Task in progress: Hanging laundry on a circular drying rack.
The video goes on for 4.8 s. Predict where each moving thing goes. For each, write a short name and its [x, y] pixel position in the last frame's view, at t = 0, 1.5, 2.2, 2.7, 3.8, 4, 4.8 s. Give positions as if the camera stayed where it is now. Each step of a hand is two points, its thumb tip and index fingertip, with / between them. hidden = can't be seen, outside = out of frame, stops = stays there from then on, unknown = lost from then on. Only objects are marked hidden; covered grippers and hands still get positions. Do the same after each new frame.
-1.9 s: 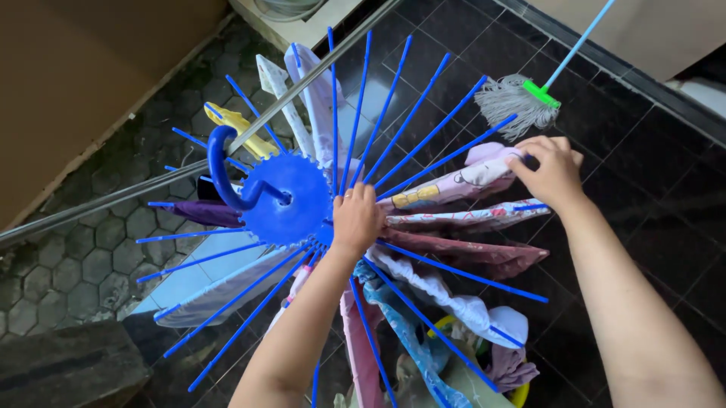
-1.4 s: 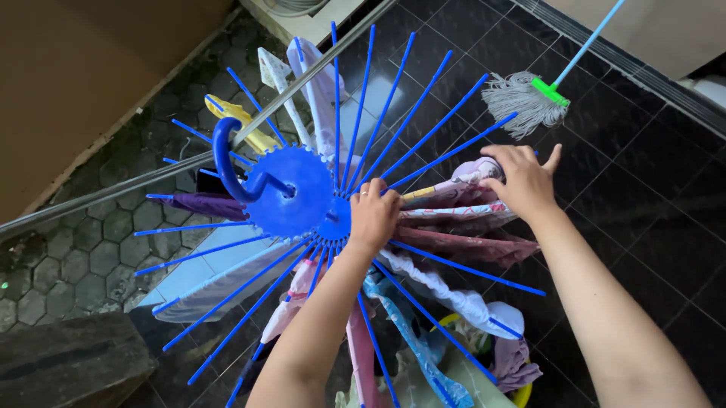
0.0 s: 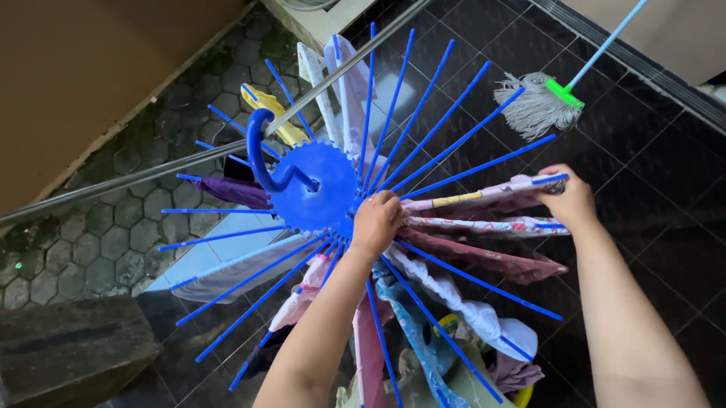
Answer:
blue circular drying rack: [349, 218] [338, 197] [323, 334] stops
left hand: [405, 213]/[399, 209] [411, 216]/[403, 205] [422, 360]/[423, 317] outside/[373, 368] outside outside outside
right hand: [535, 191]/[547, 174] [539, 241]/[565, 220] [452, 335]/[471, 318] [396, 398]/[404, 379] outside outside outside

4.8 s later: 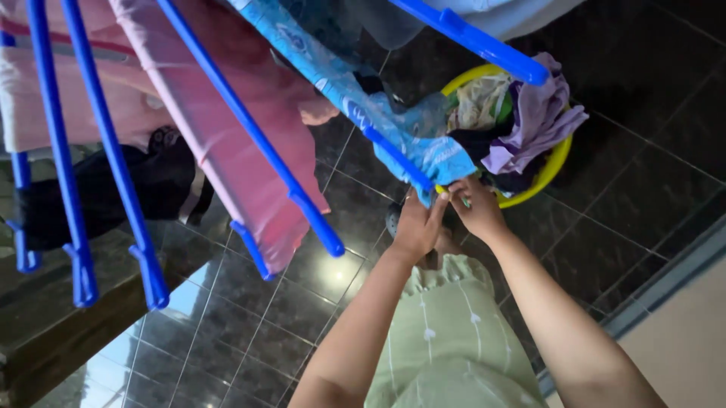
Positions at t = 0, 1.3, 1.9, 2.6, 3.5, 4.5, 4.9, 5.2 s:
lilac long-sleeved shirt: [539, 116] [539, 116] [518, 158] [490, 392] hidden hidden hidden hidden
left hand: [445, 196]/[441, 182] [442, 196]/[438, 181] [464, 208]/[456, 175] outside unknown
right hand: [451, 195]/[455, 177] [453, 180]/[453, 164] [533, 177]/[524, 178] [575, 348]/[522, 316] unknown

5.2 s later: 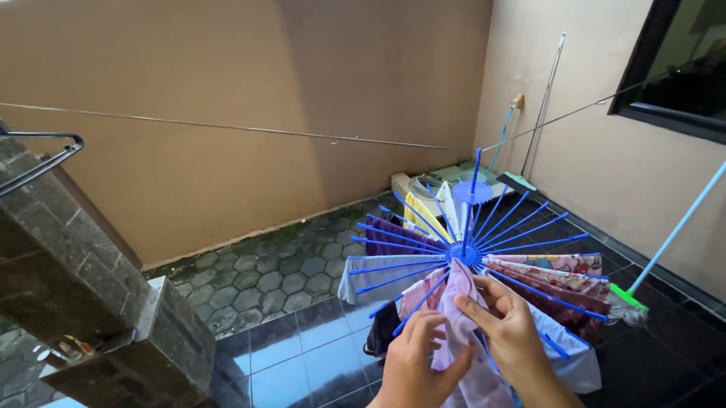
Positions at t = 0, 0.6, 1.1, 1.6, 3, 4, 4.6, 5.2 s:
lilac long-sleeved shirt: [463, 334] [447, 352] [452, 360] [444, 339] [472, 355] [457, 362] stops
left hand: [469, 349]/[445, 321] [443, 317]/[440, 335] [457, 334]/[452, 328] [403, 296]/[412, 307] [388, 318]/[388, 317] [417, 306]/[424, 293] [417, 318]/[421, 305] [433, 330]/[436, 323]
right hand: [462, 301]/[461, 281] [462, 308]/[458, 287] [460, 312]/[465, 297] [503, 308]/[519, 310] [538, 302]/[537, 286] [486, 323]/[478, 310] [492, 320]/[492, 303] [488, 330]/[493, 323]

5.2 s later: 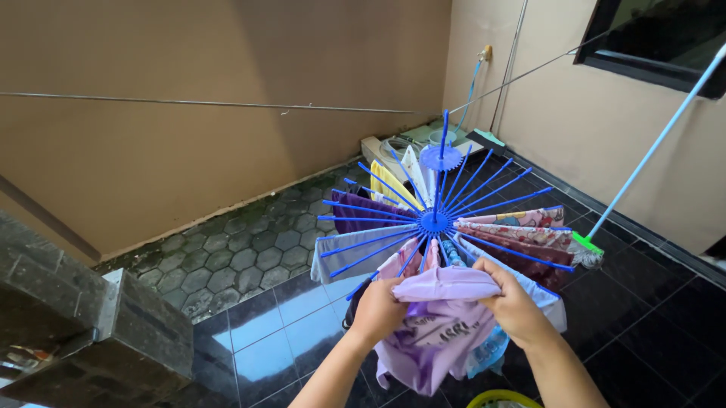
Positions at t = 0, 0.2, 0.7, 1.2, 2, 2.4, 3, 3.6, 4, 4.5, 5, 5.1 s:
lilac long-sleeved shirt: [437, 323] [440, 330] [434, 329] [438, 319] [443, 325] [443, 334] [441, 333] [443, 327] [441, 340] [445, 347] stops
left hand: [413, 297]/[416, 289] [420, 288]/[430, 276] [420, 303]/[421, 289] [428, 297]/[418, 289] [431, 302]/[425, 282] [438, 314]/[447, 302] [427, 310]/[425, 288] [426, 306]/[421, 287] [435, 312]/[426, 301] [442, 325]/[448, 315] stops
right hand: [467, 292]/[471, 285] [448, 308]/[449, 284] [449, 298]/[452, 267] [457, 297]/[459, 272] [461, 299]/[463, 272] [458, 309]/[463, 289] [456, 312]/[451, 283] [455, 312]/[448, 287] [452, 318]/[457, 293] [462, 308]/[454, 287] [456, 324]/[443, 297] [448, 335]/[437, 306]

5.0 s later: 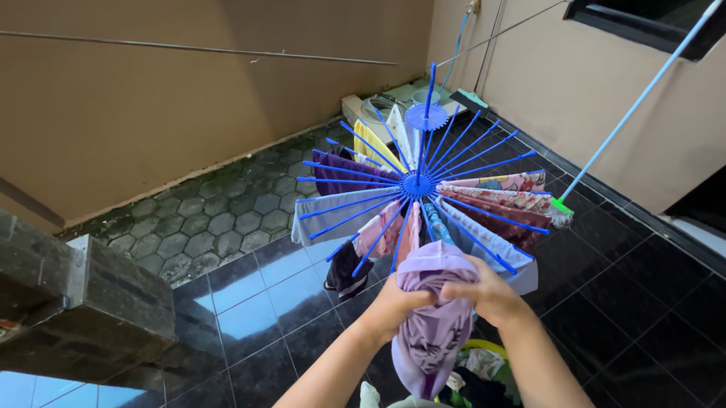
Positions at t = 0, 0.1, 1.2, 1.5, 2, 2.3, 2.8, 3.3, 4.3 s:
lilac long-sleeved shirt: [433, 312] [432, 314] [423, 293] [421, 295] [424, 303] [424, 310] [427, 305] [428, 308] [415, 297]
left hand: [433, 298]/[443, 273] [432, 294]/[438, 274] [417, 263]/[405, 261] [413, 261]/[406, 250] [415, 294]/[424, 269] [400, 293]/[422, 267] [428, 299]/[433, 277] [418, 288]/[432, 263] [423, 287]/[429, 253]
right hand: [445, 288]/[432, 261] [437, 299]/[426, 270] [432, 272]/[433, 255] [435, 280]/[430, 247] [435, 270]/[438, 255] [429, 279]/[428, 267] [445, 282]/[429, 260] [449, 270]/[439, 253] [460, 260]/[460, 249]

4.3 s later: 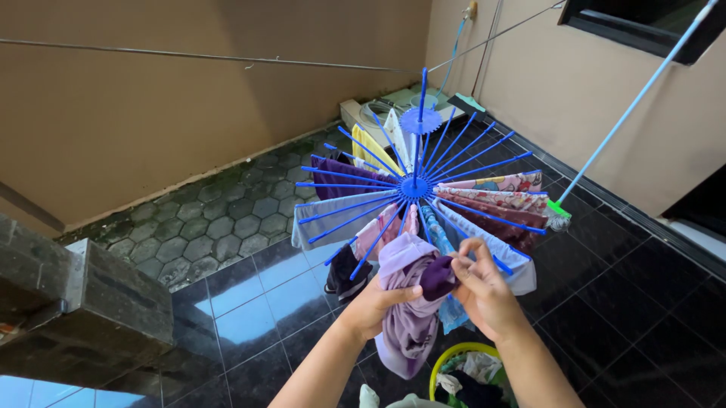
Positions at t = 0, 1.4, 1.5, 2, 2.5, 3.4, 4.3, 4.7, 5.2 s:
lilac long-sleeved shirt: [412, 300] [376, 265] [374, 264] [402, 286] [444, 303] [406, 297] [392, 279] [407, 299] [424, 313]
left hand: [419, 290]/[426, 257] [336, 231]/[342, 231] [342, 229]/[352, 228] [414, 241]/[415, 251] [413, 293]/[419, 276] [401, 254]/[423, 257] [366, 235]/[389, 235] [407, 271]/[416, 250] [401, 270]/[411, 264]
right hand: [457, 263]/[457, 253] [677, 212]/[704, 226] [646, 212]/[676, 223] [432, 277]/[434, 237] [479, 240]/[467, 232] [449, 278]/[451, 268] [454, 317]/[463, 290] [440, 295]/[434, 273] [438, 292]/[439, 278]

